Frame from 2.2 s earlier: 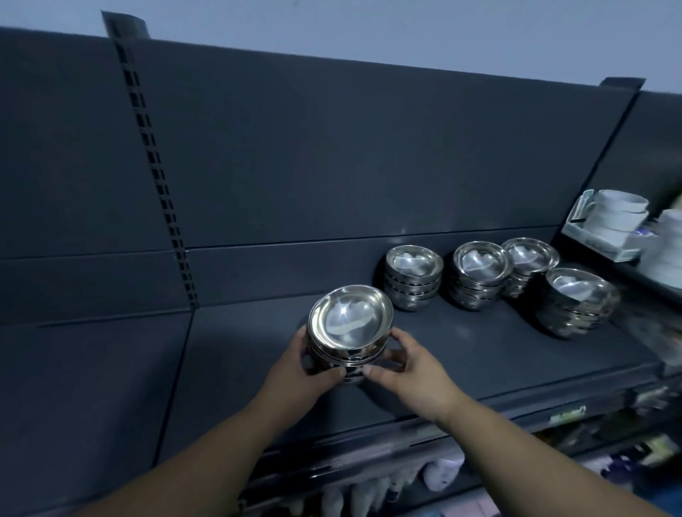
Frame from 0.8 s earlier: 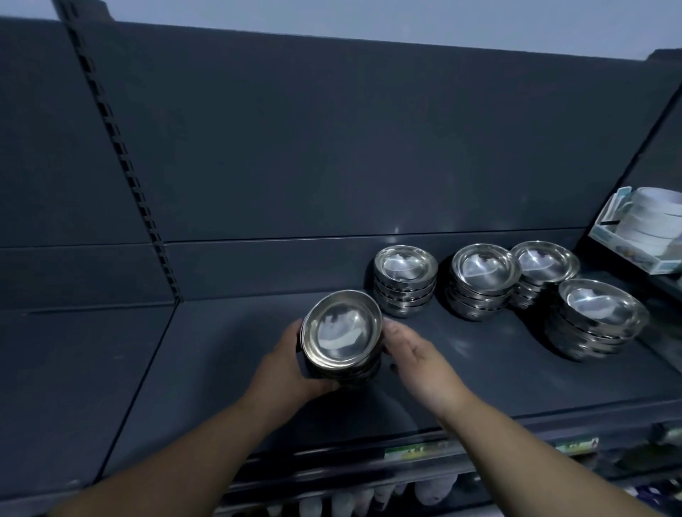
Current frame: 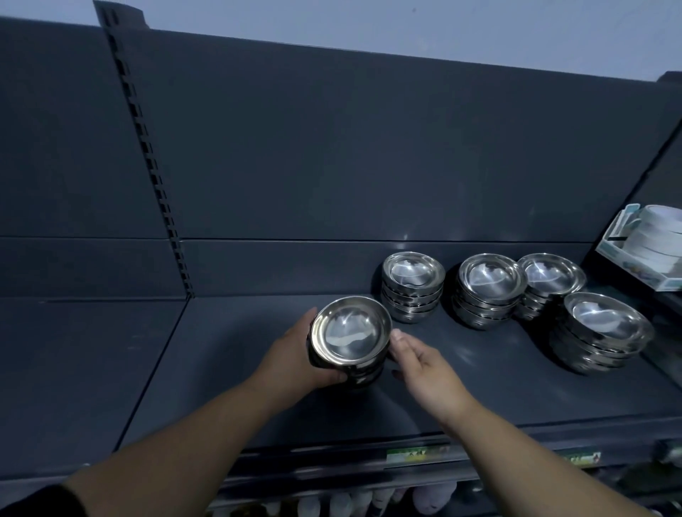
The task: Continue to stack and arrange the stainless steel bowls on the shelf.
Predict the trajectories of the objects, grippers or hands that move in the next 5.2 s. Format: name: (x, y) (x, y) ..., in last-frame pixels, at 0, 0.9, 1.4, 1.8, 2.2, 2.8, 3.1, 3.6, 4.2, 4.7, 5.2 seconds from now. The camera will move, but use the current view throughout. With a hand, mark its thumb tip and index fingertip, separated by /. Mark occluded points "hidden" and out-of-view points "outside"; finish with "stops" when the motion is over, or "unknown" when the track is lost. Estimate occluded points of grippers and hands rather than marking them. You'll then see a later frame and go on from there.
stack of stainless steel bowls: (350, 339) (351, 340) (349, 339) (348, 339) (348, 338) (349, 337) (342, 337) (228, 349) (200, 360) stops
left hand: (349, 377)/(330, 308) (349, 376)/(336, 313) (350, 373)/(330, 304) (353, 385)/(324, 305) (351, 385)/(322, 301) (352, 374)/(333, 300) (341, 395)/(318, 321) (222, 415)/(201, 338) (191, 420)/(169, 333) (188, 419)/(171, 332) (187, 404)/(176, 331)
right hand: (392, 332)/(376, 329) (384, 343)/(381, 328) (385, 341)/(380, 329) (383, 338)/(380, 325) (381, 342)/(380, 326) (383, 343)/(383, 324) (376, 338)/(375, 328) (260, 353)/(260, 344) (222, 406)/(238, 343) (216, 406)/(240, 340) (214, 407)/(239, 349)

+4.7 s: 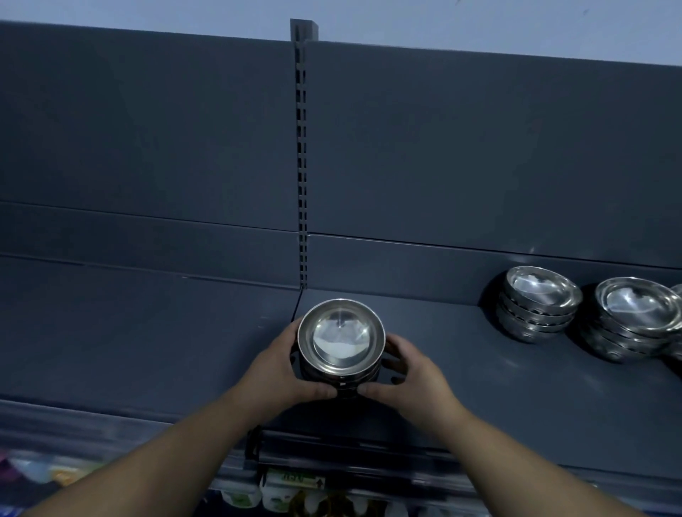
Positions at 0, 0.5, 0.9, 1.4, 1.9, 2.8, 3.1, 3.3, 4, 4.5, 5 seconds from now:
stack of stainless steel bowls: (341, 344) (341, 344) (338, 344) (333, 342) (332, 343) (331, 342) (330, 341) (330, 342) (328, 343) (323, 346) (323, 346)
left hand: (340, 399)/(319, 316) (342, 385)/(326, 316) (336, 387)/(302, 304) (329, 389)/(300, 309) (321, 398)/(299, 324) (329, 395)/(304, 318) (331, 387)/(307, 316) (331, 387)/(305, 313) (327, 386)/(295, 306) (477, 405)/(443, 329) (657, 495)/(597, 417)
right hand: (356, 392)/(374, 333) (353, 393)/(371, 342) (355, 395)/(372, 340) (353, 382)/(370, 334) (363, 336)/(356, 332) (361, 334)/(354, 337) (364, 333)/(355, 333) (365, 333)/(358, 335) (365, 338)/(366, 325) (533, 420)/(539, 389) outside

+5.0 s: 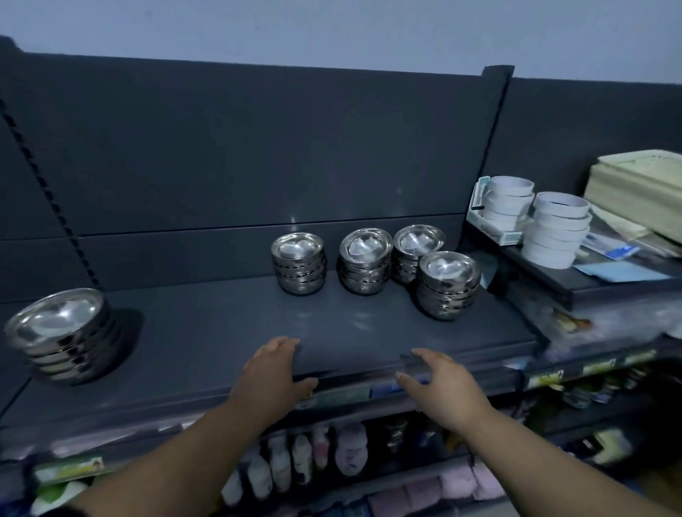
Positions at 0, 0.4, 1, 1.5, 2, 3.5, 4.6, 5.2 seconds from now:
stack of stainless steel bowls: (298, 262) (298, 262) (298, 257) (281, 279) (234, 305) (184, 317) (177, 317) (177, 318)
left hand: (319, 373)/(298, 332) (299, 319)/(279, 294) (298, 294)/(278, 260) (290, 319)/(260, 285) (236, 353)/(213, 309) (182, 360)/(152, 304) (176, 354)/(142, 303) (178, 358)/(149, 303)
right hand: (396, 372)/(409, 346) (360, 322)/(372, 304) (304, 284)/(327, 261) (297, 315)/(306, 280) (261, 340)/(263, 300) (206, 354)/(223, 310) (196, 348)/(217, 298) (201, 355)/(218, 304)

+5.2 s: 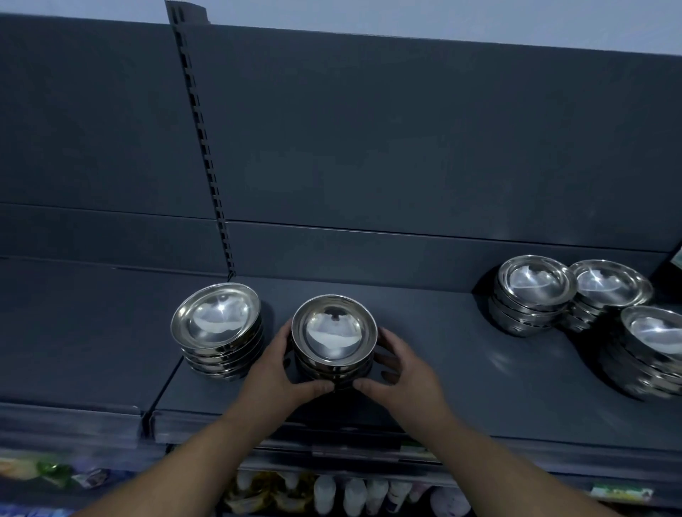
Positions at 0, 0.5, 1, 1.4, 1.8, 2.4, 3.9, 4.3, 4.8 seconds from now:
left hand: (332, 387)/(305, 315) (335, 387)/(306, 322) (335, 386)/(298, 308) (337, 377)/(301, 309) (337, 398)/(302, 330) (335, 385)/(312, 321) (343, 427)/(318, 379) outside/(490, 483) outside/(639, 456)
right hand: (351, 386)/(371, 329) (355, 381)/(369, 327) (352, 378)/(373, 325) (354, 367)/(369, 315) (360, 392)/(371, 332) (357, 385)/(367, 336) (437, 445)/(456, 393) outside outside

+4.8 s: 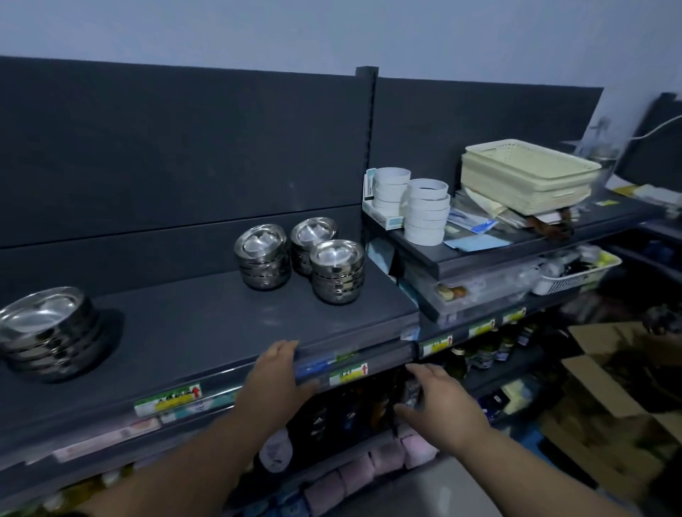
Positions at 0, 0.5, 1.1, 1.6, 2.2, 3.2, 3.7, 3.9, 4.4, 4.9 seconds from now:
stack of stainless steel bowls: (337, 270) (337, 270) (337, 270) (276, 287) (163, 302) (154, 299) (155, 291) (155, 296) (158, 297) (152, 290)
left hand: (320, 374)/(296, 334) (317, 302)/(301, 274) (341, 302)/(319, 271) (291, 323)/(259, 297) (163, 345)/(143, 313) (167, 337)/(130, 295) (165, 324)/(114, 284) (166, 332)/(120, 292) (164, 335)/(122, 299) (159, 316)/(116, 280)
right hand: (392, 403)/(406, 359) (355, 306)/(369, 280) (351, 297)/(356, 259) (298, 321)/(294, 274) (179, 339)/(193, 290) (178, 332)/(188, 283) (174, 319)/(186, 278) (182, 327)/(192, 284) (184, 326)/(194, 291) (173, 317)/(183, 277)

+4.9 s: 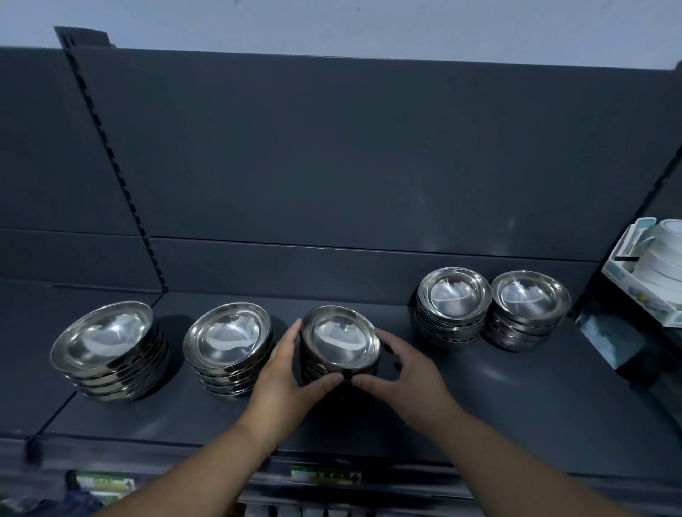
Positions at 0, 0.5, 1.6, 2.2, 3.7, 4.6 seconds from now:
left hand: (338, 378)/(302, 316) (336, 383)/(304, 323) (340, 387)/(311, 332) (337, 397)/(311, 338) (565, 450)/(531, 394) (530, 369)/(485, 321)
right hand: (352, 383)/(367, 328) (353, 388)/(375, 323) (350, 396)/(370, 349) (349, 398)/(374, 351) (662, 491)/(662, 443) (543, 353)/(549, 310)

